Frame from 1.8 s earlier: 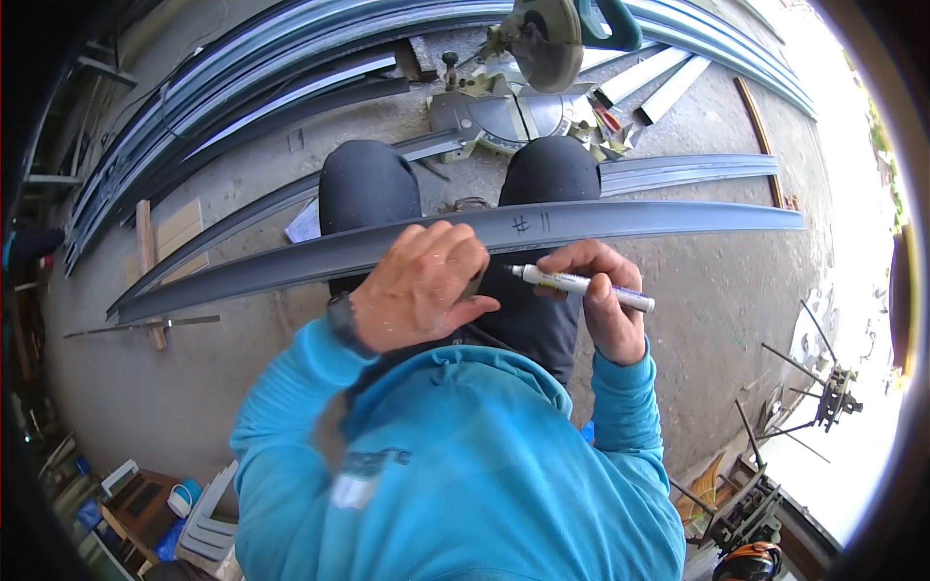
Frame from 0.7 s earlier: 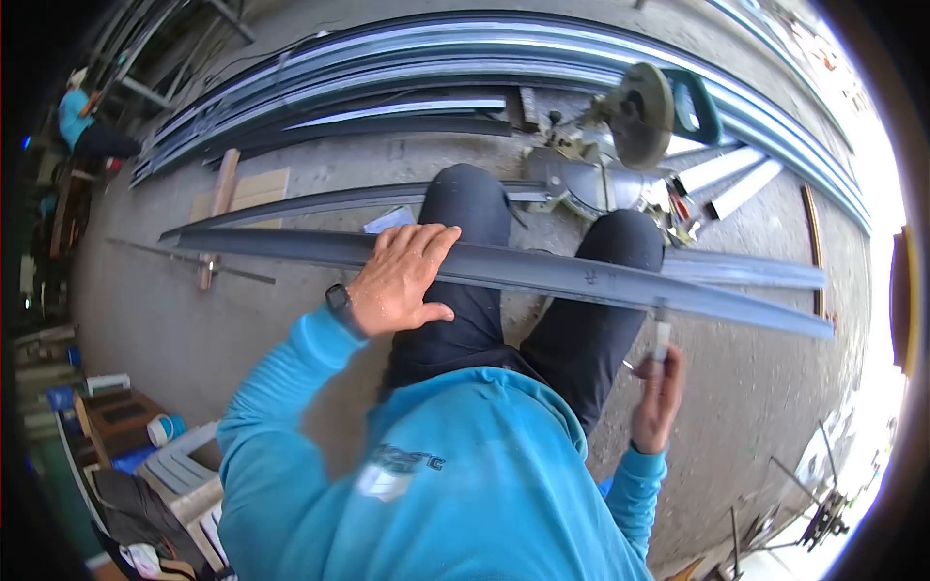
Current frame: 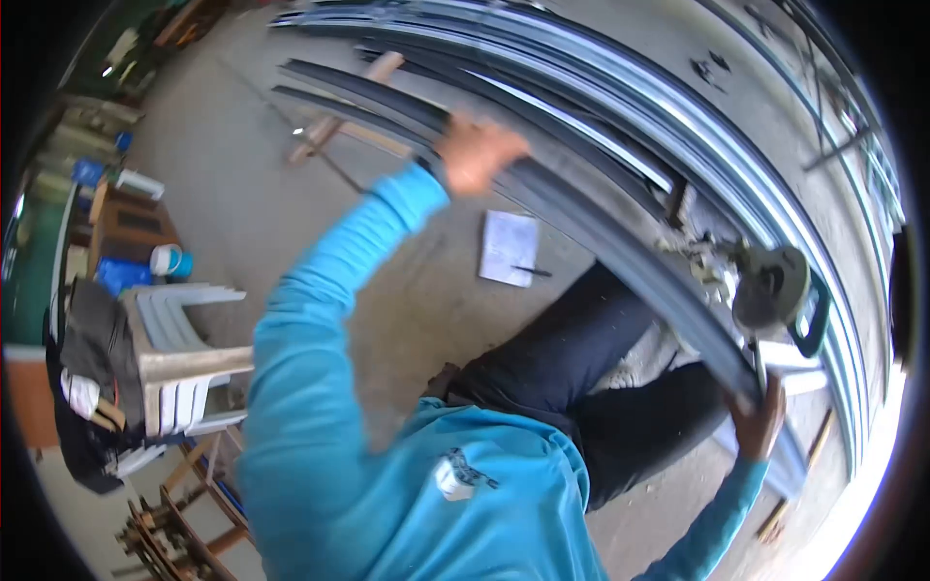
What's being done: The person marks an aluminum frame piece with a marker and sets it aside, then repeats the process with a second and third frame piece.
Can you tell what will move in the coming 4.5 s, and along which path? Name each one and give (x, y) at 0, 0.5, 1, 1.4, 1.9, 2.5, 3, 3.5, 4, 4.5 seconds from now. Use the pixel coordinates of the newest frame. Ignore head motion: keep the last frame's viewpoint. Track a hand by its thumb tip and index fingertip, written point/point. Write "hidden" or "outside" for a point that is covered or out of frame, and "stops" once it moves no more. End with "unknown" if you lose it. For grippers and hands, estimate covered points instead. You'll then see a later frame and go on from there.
white marker pen: (759, 366) (593, 230) (769, 342) (691, 405) (694, 391) (752, 423) (638, 456) (619, 468) hidden hidden
black marker cap: hidden hidden hidden (703, 401) (728, 405) (769, 411) hidden hidden hidden hidden
gray aluminum frame piece: (559, 203) (539, 213) (547, 235) (557, 231) (609, 228) hidden hidden hidden (592, 205) (592, 205)
gray aluminum frame piece with printed film: (756, 465) (756, 465) (756, 465) (756, 465) (789, 471) (796, 557) (728, 534) (721, 505) (773, 550) (750, 515)
left hand: (488, 167)/(519, 150) (468, 169)/(493, 150) (455, 170)/(474, 147) (483, 181)/(505, 155) (555, 186)/(574, 168) (731, 430)/(746, 400) (700, 432)/(718, 422) (725, 415)/(742, 405) (691, 491)/(716, 459) (457, 183)/(516, 145)
right hand: (732, 396)/(765, 366) (613, 249)/(613, 239) (758, 346)/(760, 344) (689, 391)/(681, 400) (687, 388)/(684, 396) (745, 427)/(737, 430) (644, 438)/(629, 461) (615, 454)/(607, 473) (708, 483)/(705, 465) (733, 535)/(754, 500)

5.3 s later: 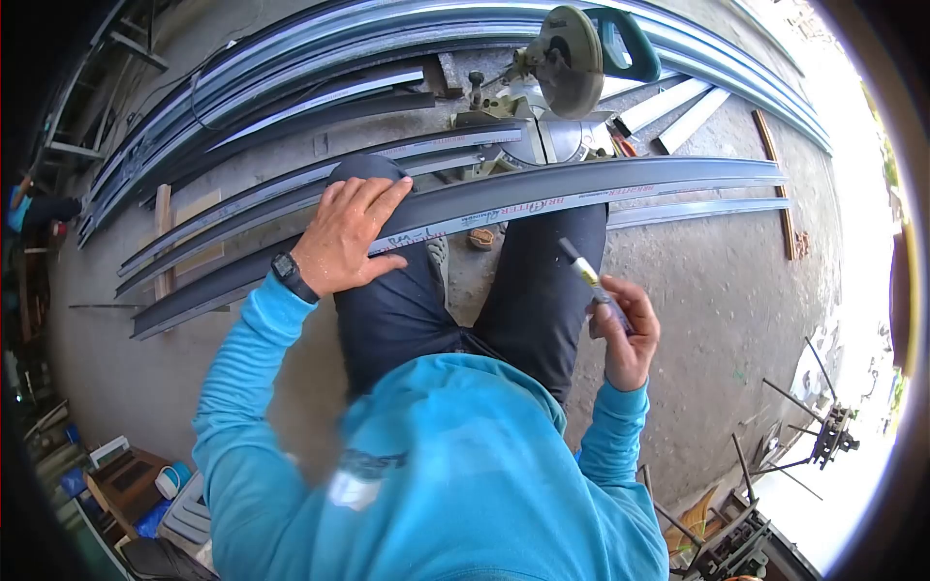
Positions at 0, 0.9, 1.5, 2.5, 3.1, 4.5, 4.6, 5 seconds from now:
white marker pen: (596, 286) (501, 397) (560, 277) (530, 263) (601, 254) (632, 261) stops
black marker cap: (568, 248) (406, 242) (314, 243) (316, 236) (311, 224) stops
gray aluminum frame piece with printed film: (458, 208) (405, 222) (425, 219) (436, 212) (454, 218) (465, 221) stops
left hand: (396, 260)/(410, 184) (442, 403)/(414, 373) (317, 263)/(310, 235) (316, 256)/(312, 230) (304, 246)/(307, 222) stops
right hand: (601, 306)/(604, 287) (475, 413)/(489, 399) (541, 257)/(550, 243) (504, 247)/(517, 241) (581, 232)/(592, 228) (614, 229)/(626, 243) stops

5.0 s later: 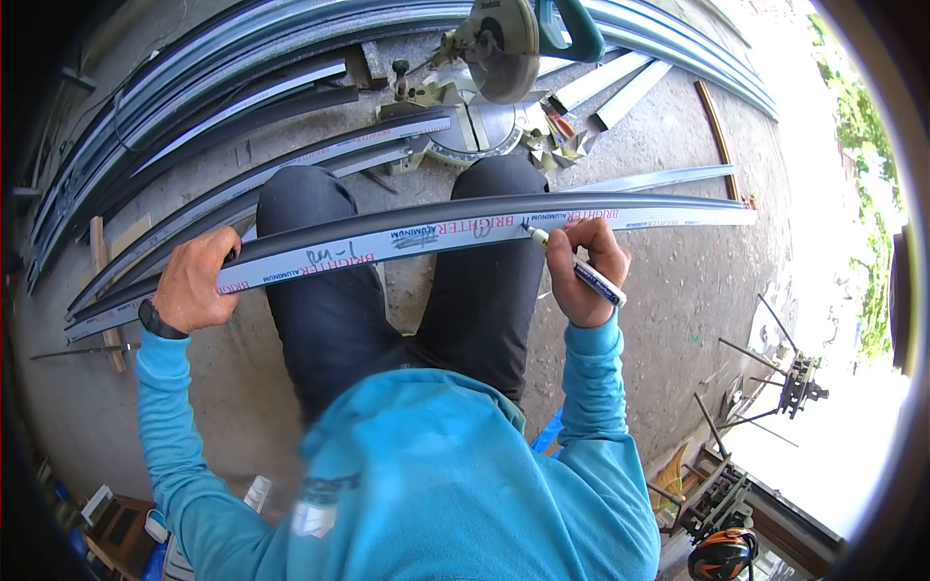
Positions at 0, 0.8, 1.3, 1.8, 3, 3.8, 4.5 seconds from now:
white marker pen: (578, 266) (596, 266) (632, 257) (472, 262) (475, 255) (500, 244) (484, 319)
black marker cap: (231, 256) (230, 257) (235, 271) (256, 273) (257, 266) (256, 267) hidden
gray aluminum frame piece with printed film: (392, 235) (397, 235) (387, 245) (357, 260) (354, 255) (357, 255) (392, 252)
left hand: (226, 279)/(227, 252) (228, 278)/(227, 253) (258, 302)/(236, 267) (277, 299)/(254, 269) (277, 299)/(257, 260) (282, 296)/(257, 259) (411, 322)/(387, 284)
right hand: (557, 232)/(570, 245) (571, 227)/(582, 241) (629, 233)/(619, 225) (435, 242)/(462, 252) (442, 230)/(462, 243) (467, 221)/(484, 233) (510, 301)/(468, 286)

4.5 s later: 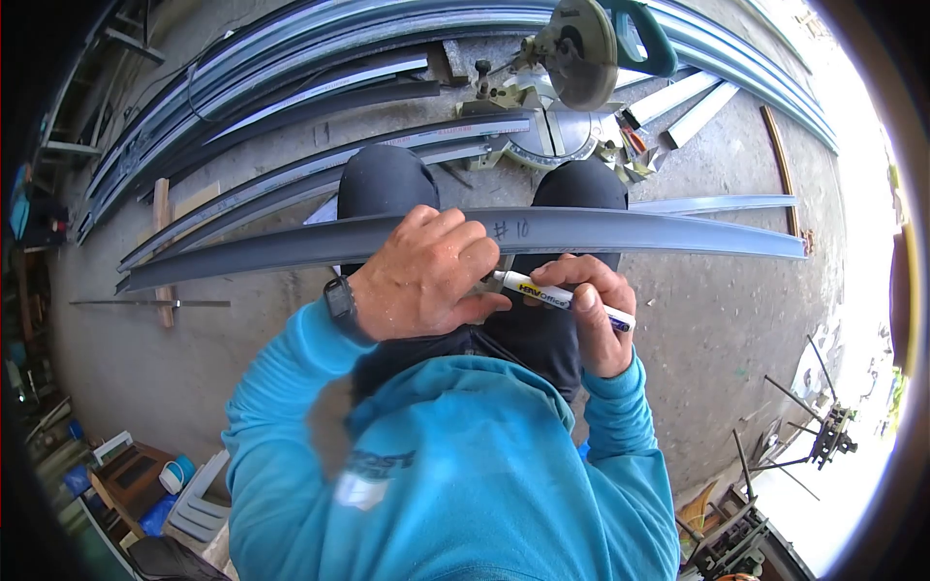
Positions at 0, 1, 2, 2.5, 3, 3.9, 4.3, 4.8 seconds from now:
white marker pen: (564, 299) (581, 231) (601, 231) (598, 268) (548, 348) (770, 227) (444, 107) (388, 144)
black marker cap: hidden (425, 225) (424, 226) (467, 248) (489, 332) hidden hidden (376, 121)
gray aluminum frame piece with printed film: (480, 229) (456, 229) (463, 229) (481, 227) (481, 227) (305, 160) (287, 138) (301, 173)
left hand: (489, 300)/(473, 259) (439, 260)/(421, 222) (438, 262)/(419, 225) (485, 285)/(465, 236) (525, 361)/(525, 306) (285, 197)/(302, 136) (209, 191)/(216, 158) (270, 195)/(270, 173)
right hand: (592, 282)/(550, 268) (557, 200)/(556, 216) (583, 200)/(580, 217) (611, 253)/(581, 249) (553, 335)/(538, 331) (746, 202)/(772, 176) (422, 113)/(415, 78) (380, 154)/(376, 137)

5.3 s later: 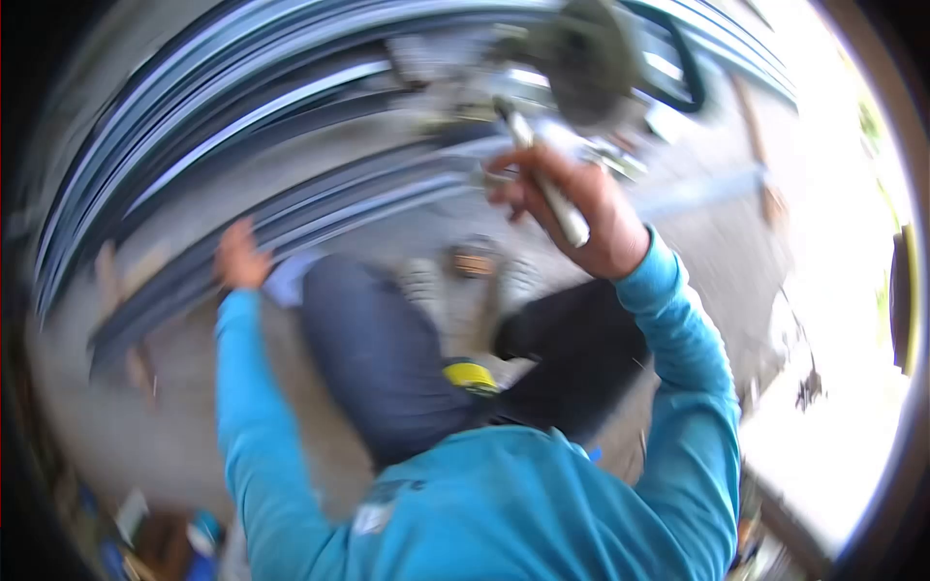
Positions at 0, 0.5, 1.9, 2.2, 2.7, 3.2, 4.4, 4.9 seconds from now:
white marker pen: (546, 182) (598, 248) hidden hidden hidden (507, 127) (657, 292) (722, 334)
black marker cap: (504, 107) (612, 261) hidden hidden hidden hidden hidden (743, 292)
gray aluminum frame piece with printed film: (298, 216) (273, 182) (273, 182) (208, 281) (227, 247) (185, 338) (543, 357) (557, 381)
gray aluminum frame piece: (690, 196) (665, 206) (571, 365) (587, 324) (592, 360) stops
left hand: (264, 252)/(248, 220) (279, 277)/(268, 254) (462, 520)/(452, 512) (298, 233)/(293, 223) (292, 214)/(288, 203) (277, 275)/(231, 230) (423, 370)/(407, 345) (432, 385)/(428, 358)
right hand: (526, 197)/(514, 171) (588, 230)/(599, 239) (694, 246)/(676, 232) (678, 259)/(655, 255) (747, 289)/(756, 287) (509, 170)/(470, 156) (618, 324)/(658, 287) (688, 334)/(699, 319)

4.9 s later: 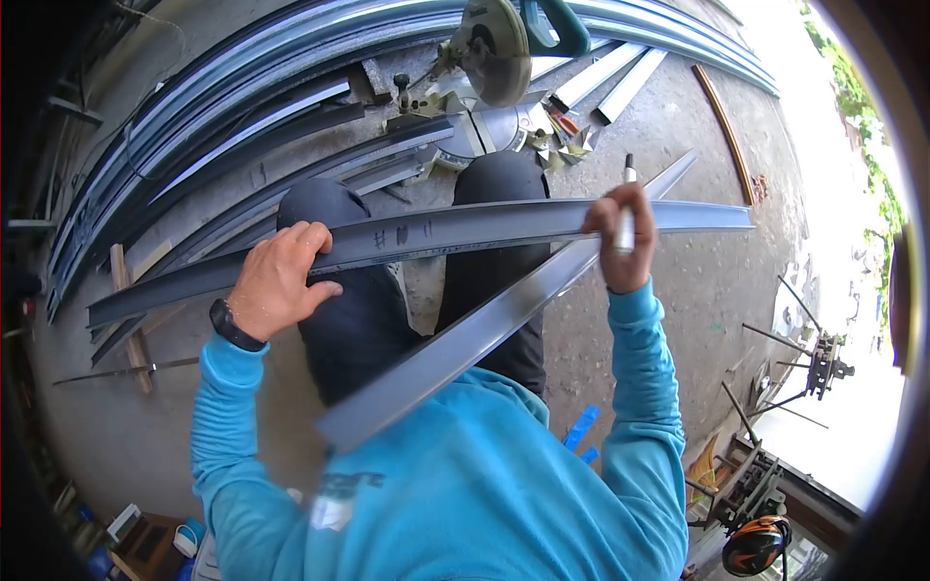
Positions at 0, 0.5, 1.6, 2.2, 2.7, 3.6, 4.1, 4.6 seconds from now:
white marker pen: (626, 212) (538, 388) (538, 287) (530, 291) (553, 273) (520, 297) (469, 283) (542, 274)
black marker cap: (629, 161) hidden (282, 235) (281, 230) (318, 217) (332, 250) (341, 269) (316, 277)
gray aluminum frame piece with printed film: (414, 235) (431, 234) (420, 233) (423, 233) (382, 239) (362, 266) (371, 255) (386, 250)
left hand: (336, 280)/(326, 243) (474, 403)/(443, 373) (317, 276)/(281, 239) (318, 276)/(278, 238) (350, 263)/(316, 216) (288, 305)/(279, 273) (337, 285)/(325, 263) (316, 289)/(304, 271)
right hand: (581, 216)/(595, 204) (525, 395)/(529, 386) (516, 264)/(530, 264) (521, 267)/(534, 269) (535, 252)/(545, 231) (493, 280)/(510, 258) (435, 266)/(451, 265) (512, 248)/(527, 251)

